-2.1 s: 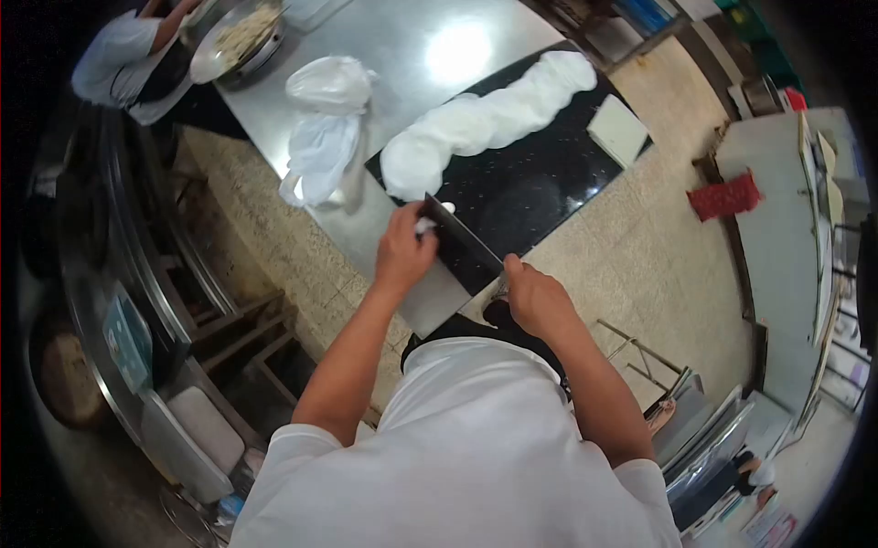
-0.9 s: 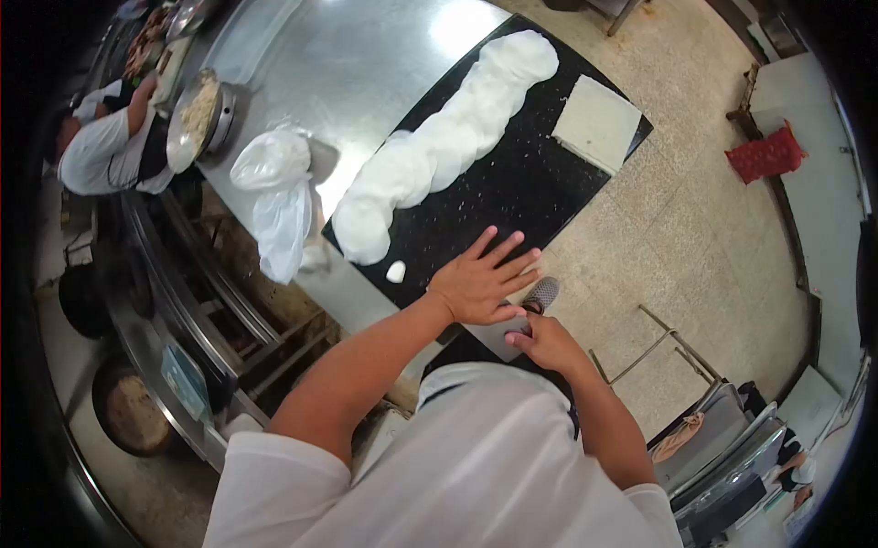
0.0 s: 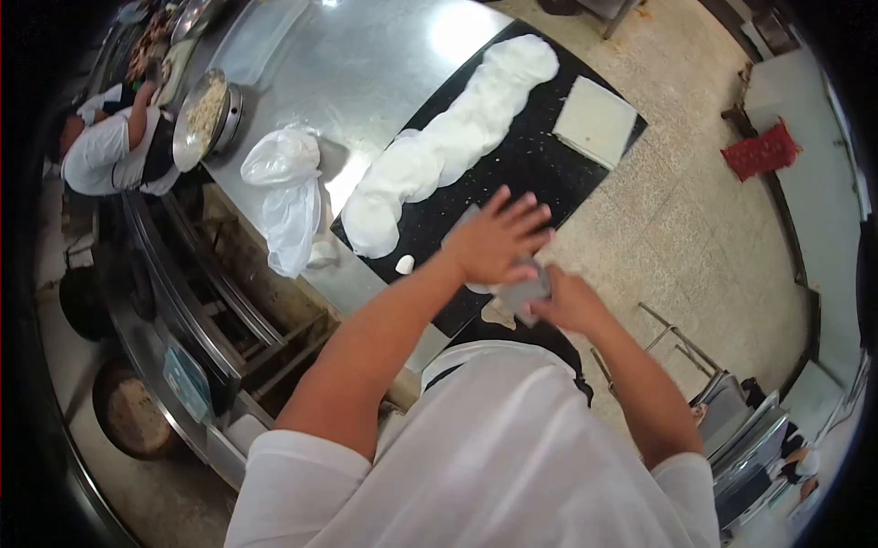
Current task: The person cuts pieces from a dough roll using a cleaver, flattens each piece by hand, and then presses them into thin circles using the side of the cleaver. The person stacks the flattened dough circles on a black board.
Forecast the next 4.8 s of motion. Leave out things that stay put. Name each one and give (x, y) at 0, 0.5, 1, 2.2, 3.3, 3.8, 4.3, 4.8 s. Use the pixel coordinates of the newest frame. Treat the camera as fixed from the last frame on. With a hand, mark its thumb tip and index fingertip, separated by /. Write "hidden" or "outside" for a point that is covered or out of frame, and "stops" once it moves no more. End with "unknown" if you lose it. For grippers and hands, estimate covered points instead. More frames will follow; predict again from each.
steel cleaver with black handle: (508, 267) (512, 266) (510, 246) (504, 296) (528, 227) (518, 269) (649, 133) (532, 252)
white dough piece: (477, 288) (477, 288) (477, 288) hidden (488, 265) (420, 273) (365, 230) (365, 230)
left hand: (531, 269)/(547, 228) (535, 269)/(550, 229) (543, 246)/(555, 207) (532, 297)/(551, 258) (497, 257)/(493, 241) (386, 260)/(376, 236) (399, 266)/(375, 246) (420, 279)/(410, 289)
right hand: (530, 307)/(545, 272) (532, 304)/(551, 270) (528, 287)/(553, 258) (514, 327)/(534, 300) (538, 282)/(557, 265) (554, 306)/(559, 282) (642, 177)/(634, 183) (532, 303)/(556, 294)

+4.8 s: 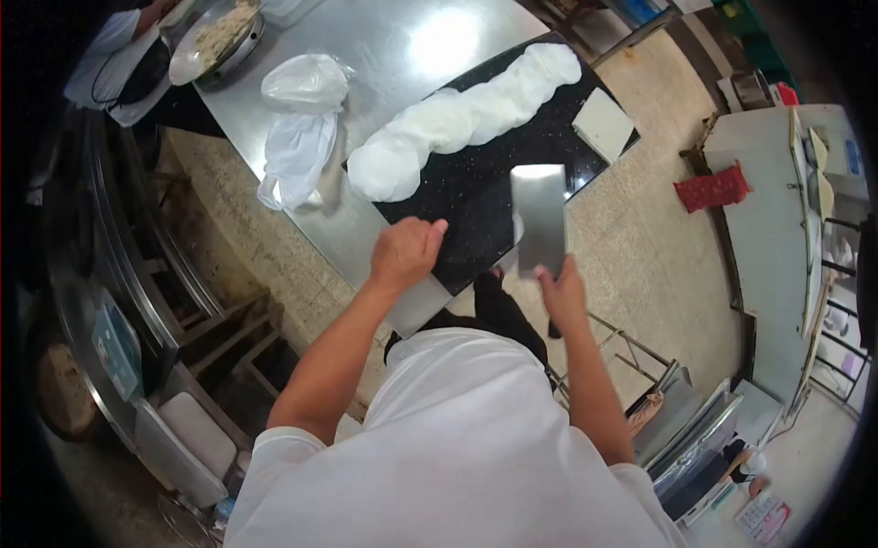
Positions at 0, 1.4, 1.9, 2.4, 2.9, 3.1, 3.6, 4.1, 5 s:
steel cleaver with black handle: (539, 221) (636, 258) (602, 171) (501, 233) (509, 235) (505, 226) (511, 216) (522, 203) (533, 231)
left hand: (441, 225)/(425, 236) (527, 238)/(531, 196) (540, 238)/(543, 196) (536, 229)/(555, 200) (528, 252)/(550, 226) (532, 239)/(551, 211) (541, 224)/(561, 192) (551, 218)/(567, 186) (566, 247)/(580, 216)
right hand: (537, 266)/(556, 262) (619, 300)/(618, 298) (602, 196)/(597, 205) (515, 249)/(512, 245) (521, 272)/(541, 250) (514, 275)/(534, 251) (523, 258)/(546, 236) (532, 250)/(555, 227) (540, 274)/(559, 252)

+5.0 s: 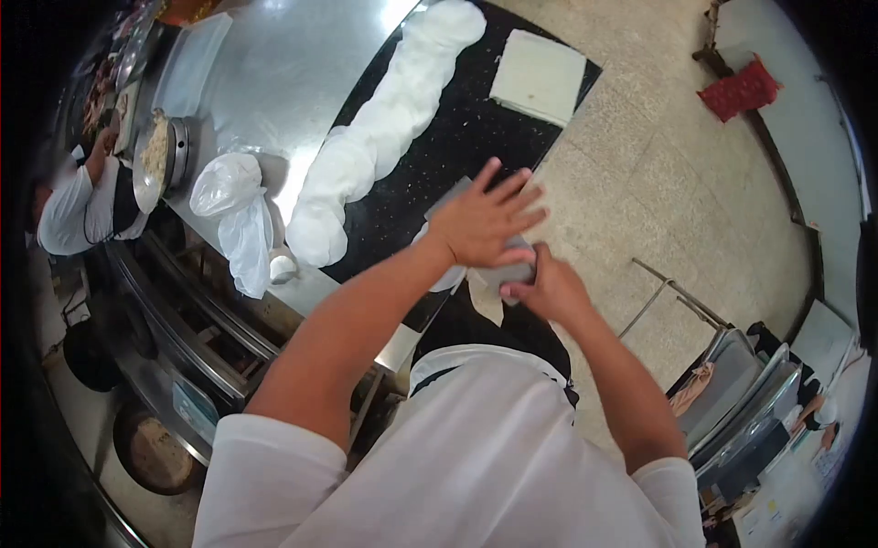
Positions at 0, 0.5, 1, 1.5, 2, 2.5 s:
steel cleaver with black handle: (487, 242) (461, 249) (490, 271) (474, 207) (522, 219) (545, 121)
white dough piece: (442, 267) (442, 267) (442, 267) (413, 262) (413, 308) (313, 232)
left hand: (527, 253)/(541, 207) (501, 259)/(520, 212) (479, 225)/(457, 197) (422, 241)/(417, 223) (394, 309)/(402, 275) (273, 236)/(279, 210)
right hand: (508, 288)/(534, 250) (481, 298)/(508, 266) (486, 323)/(517, 302) (487, 266)/(507, 250) (565, 248)/(575, 235) (575, 93)/(593, 86)

